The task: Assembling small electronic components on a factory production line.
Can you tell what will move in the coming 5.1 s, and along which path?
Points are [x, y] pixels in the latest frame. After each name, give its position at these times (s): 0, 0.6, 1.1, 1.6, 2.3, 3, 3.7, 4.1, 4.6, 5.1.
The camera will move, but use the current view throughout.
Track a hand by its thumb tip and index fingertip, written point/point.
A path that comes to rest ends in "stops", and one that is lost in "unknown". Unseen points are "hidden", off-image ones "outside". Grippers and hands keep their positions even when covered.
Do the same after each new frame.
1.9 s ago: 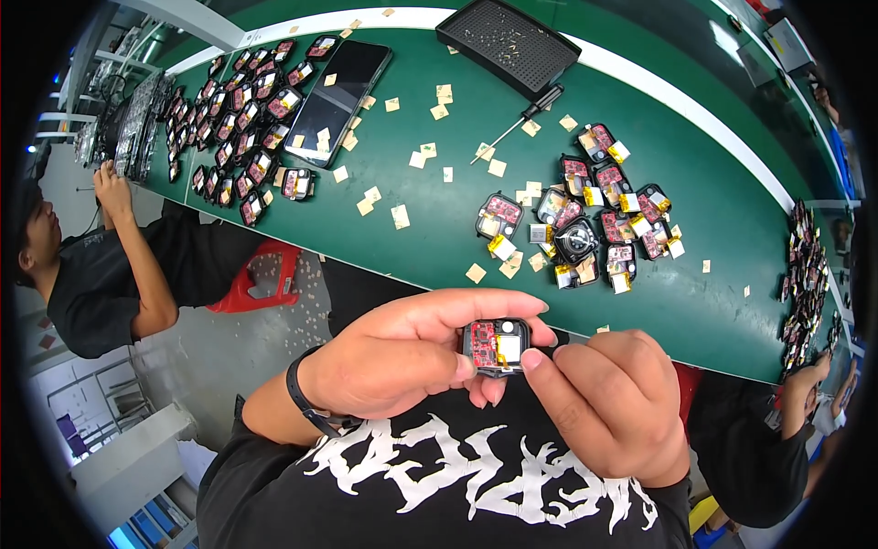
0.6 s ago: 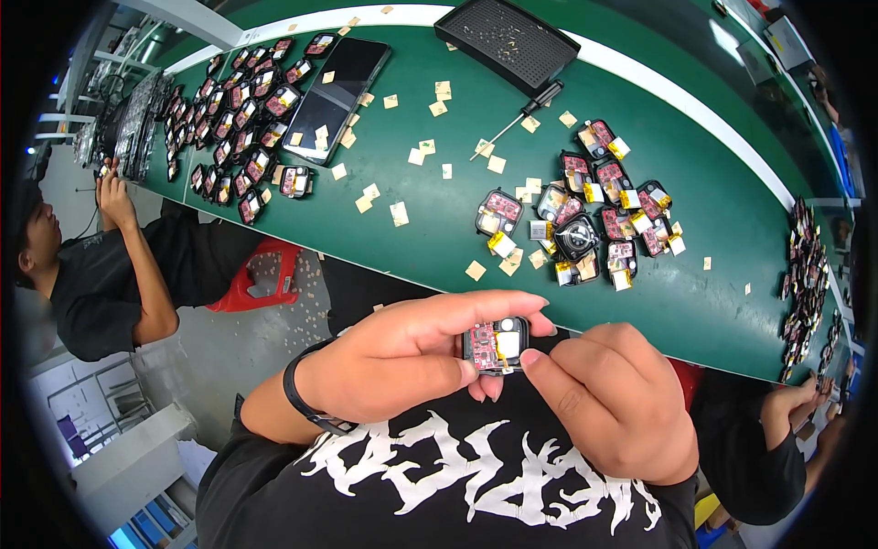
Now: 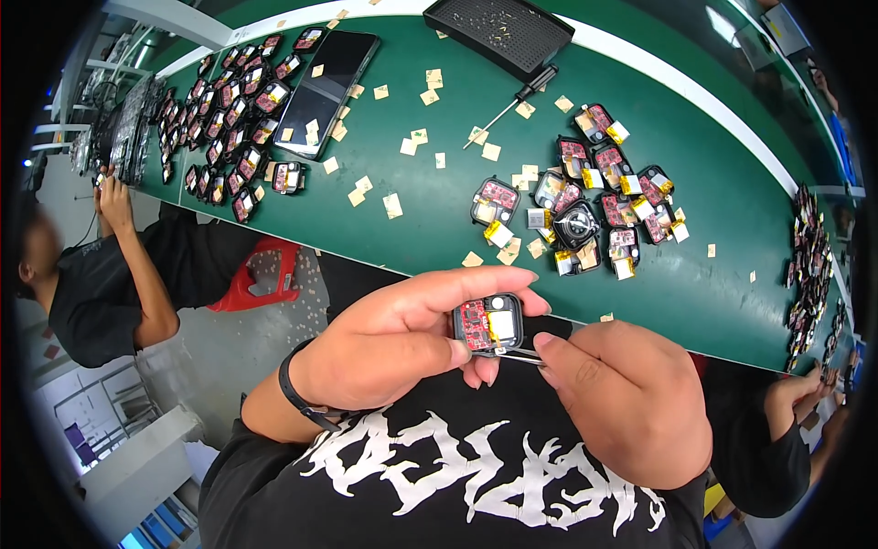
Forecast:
black smartwatch case with red circuit board: [487, 324] [489, 335] [488, 335] [486, 335] [484, 360] [481, 379] [489, 394] [482, 386] stops
metal tweezers: [524, 357] [523, 357] [515, 359] [509, 355] [517, 386] [519, 398] [516, 417] [509, 409] stops
left hand: [473, 350]/[518, 274] [475, 366]/[521, 285] [467, 363]/[521, 284] [456, 366]/[520, 286] [443, 396]/[522, 311] [444, 405]/[519, 331] [440, 414]/[536, 348] [443, 409]/[526, 341] [446, 411]/[533, 340] [436, 411]/[528, 341]
right hand: [565, 381]/[553, 346] [558, 369]/[551, 352] [545, 369]/[545, 358] [559, 370]/[552, 362] [550, 396]/[547, 402] [571, 413]/[564, 404] [546, 431]/[548, 425] [555, 400]/[550, 390] [544, 424]/[538, 409] [552, 423]/[544, 408]

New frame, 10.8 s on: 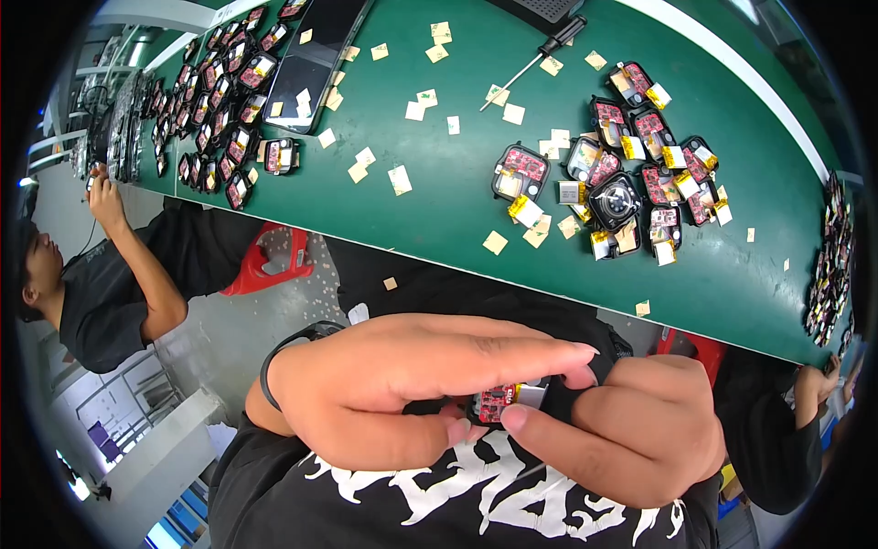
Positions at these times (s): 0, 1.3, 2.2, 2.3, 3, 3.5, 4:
black smartwatch case with red circuit board: [509, 401] [524, 350] hidden hidden hidden hidden hidden
metal tweezers: hidden [582, 386] hidden hidden hidden [711, 191] [731, 194]
left hand: [450, 412]/[578, 353] [484, 359]/[548, 293] [227, 133]/[219, 108] [207, 118]/[196, 99] [195, 87]/[196, 86] [382, 109]/[386, 75] [549, 195]/[570, 144]
right hand: [557, 433]/[517, 413] [531, 381]/[542, 339] [672, 272]/[683, 250] [670, 369]/[705, 270] unknown

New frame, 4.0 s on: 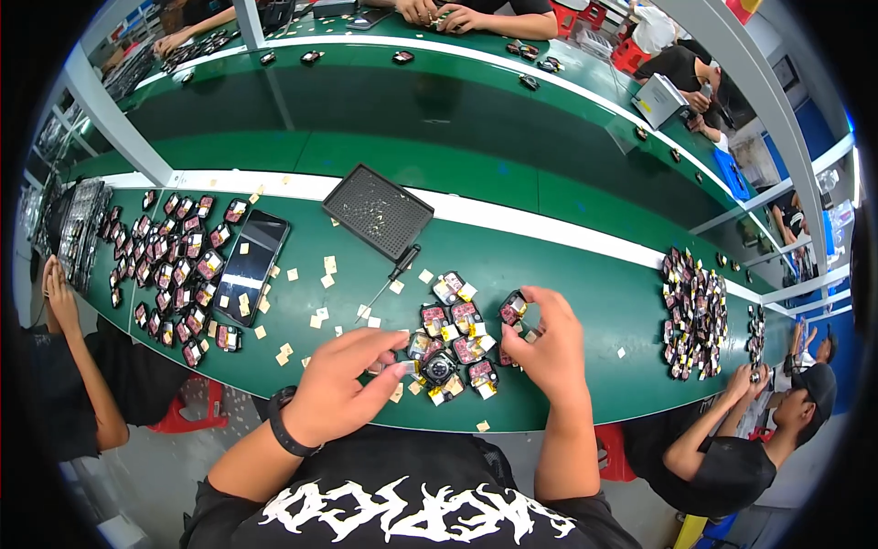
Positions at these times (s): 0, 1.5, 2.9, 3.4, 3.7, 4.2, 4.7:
black smartwatch case with red circuit board: [513, 307] [452, 380] [431, 370] [423, 372] [429, 377] [428, 376] [440, 381]
metal tweezers: [534, 331] [479, 409] [462, 391] [453, 395] [456, 393] [463, 388] [476, 392]
left hand: [393, 370]/[402, 340] [431, 398]/[457, 356] [425, 383]/[432, 352] [416, 377]/[424, 352] [419, 389]/[429, 363] [421, 386]/[427, 366] [430, 399]/[439, 379]
right hand: [509, 329]/[524, 292] [462, 397]/[464, 374] [456, 400]/[473, 389] [456, 402]/[476, 379] [456, 384]/[468, 343] [447, 394]/[452, 384] [446, 395]/[452, 379]

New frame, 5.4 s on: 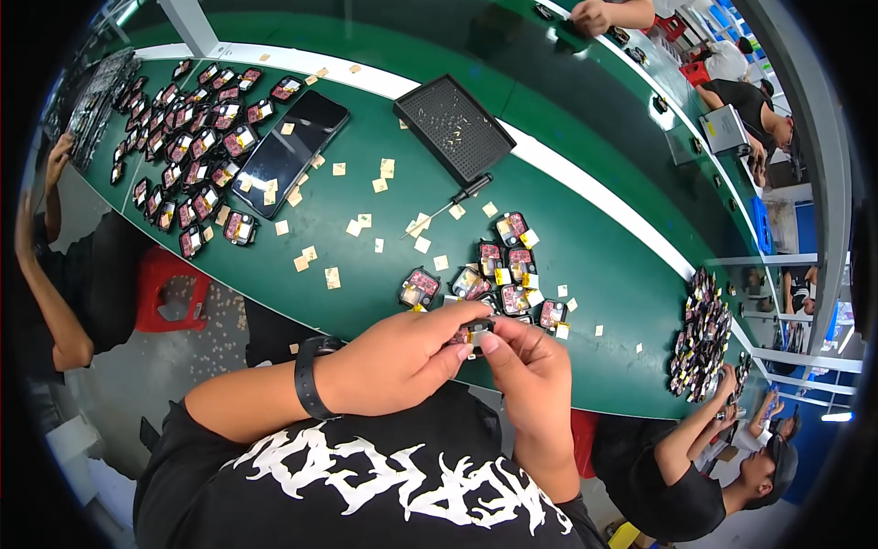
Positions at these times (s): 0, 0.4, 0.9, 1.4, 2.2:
black smartwatch case with red circuit board: [473, 334] [467, 344] [467, 364] [458, 372] [459, 396]
metal tweezers: hidden hidden [526, 365] [519, 385] [547, 431]
left hand: [455, 349]/[481, 309] [452, 363]/[479, 323] [440, 383]/[483, 334] [440, 382]/[473, 359] [409, 408]/[475, 366]
right hand: [486, 338]/[482, 333] [474, 348]/[475, 351] [480, 367]/[488, 371] [464, 385]/[474, 387] [505, 430]/[535, 428]

